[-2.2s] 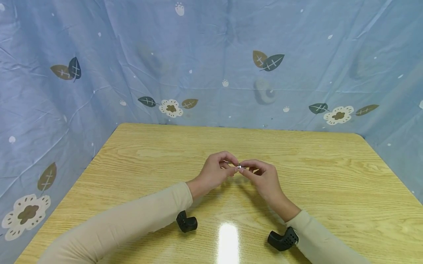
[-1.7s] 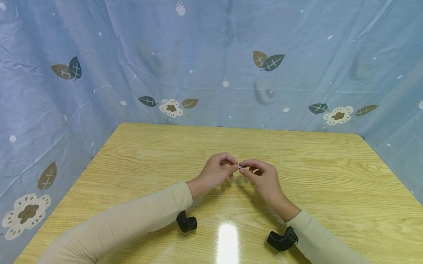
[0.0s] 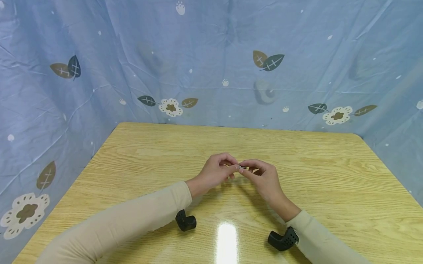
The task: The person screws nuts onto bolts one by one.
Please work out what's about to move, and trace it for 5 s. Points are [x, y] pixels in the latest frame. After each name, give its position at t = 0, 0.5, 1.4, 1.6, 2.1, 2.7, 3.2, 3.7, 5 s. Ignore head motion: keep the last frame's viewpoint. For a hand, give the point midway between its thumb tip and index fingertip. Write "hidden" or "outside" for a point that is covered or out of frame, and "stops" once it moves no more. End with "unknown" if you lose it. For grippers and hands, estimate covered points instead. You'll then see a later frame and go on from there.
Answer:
short silver bolt with nut: [240, 167] [238, 166] [237, 171] [237, 173] [236, 178] stops
left hand: [241, 167] [237, 166] [236, 173] [235, 175] [234, 179] [233, 180] [230, 176] [228, 170] [230, 170]
right hand: [241, 168] [246, 166] [243, 172] [242, 174] [241, 179] [241, 180] [247, 176] [248, 172] [247, 172]

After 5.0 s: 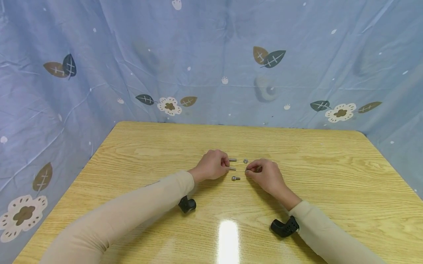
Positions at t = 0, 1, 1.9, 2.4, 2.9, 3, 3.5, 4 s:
thin silver bolt: [231, 169] [238, 167] [240, 164] [240, 164] [240, 164] [240, 165] [241, 168] [240, 165]
left hand: [230, 170] [237, 168] stops

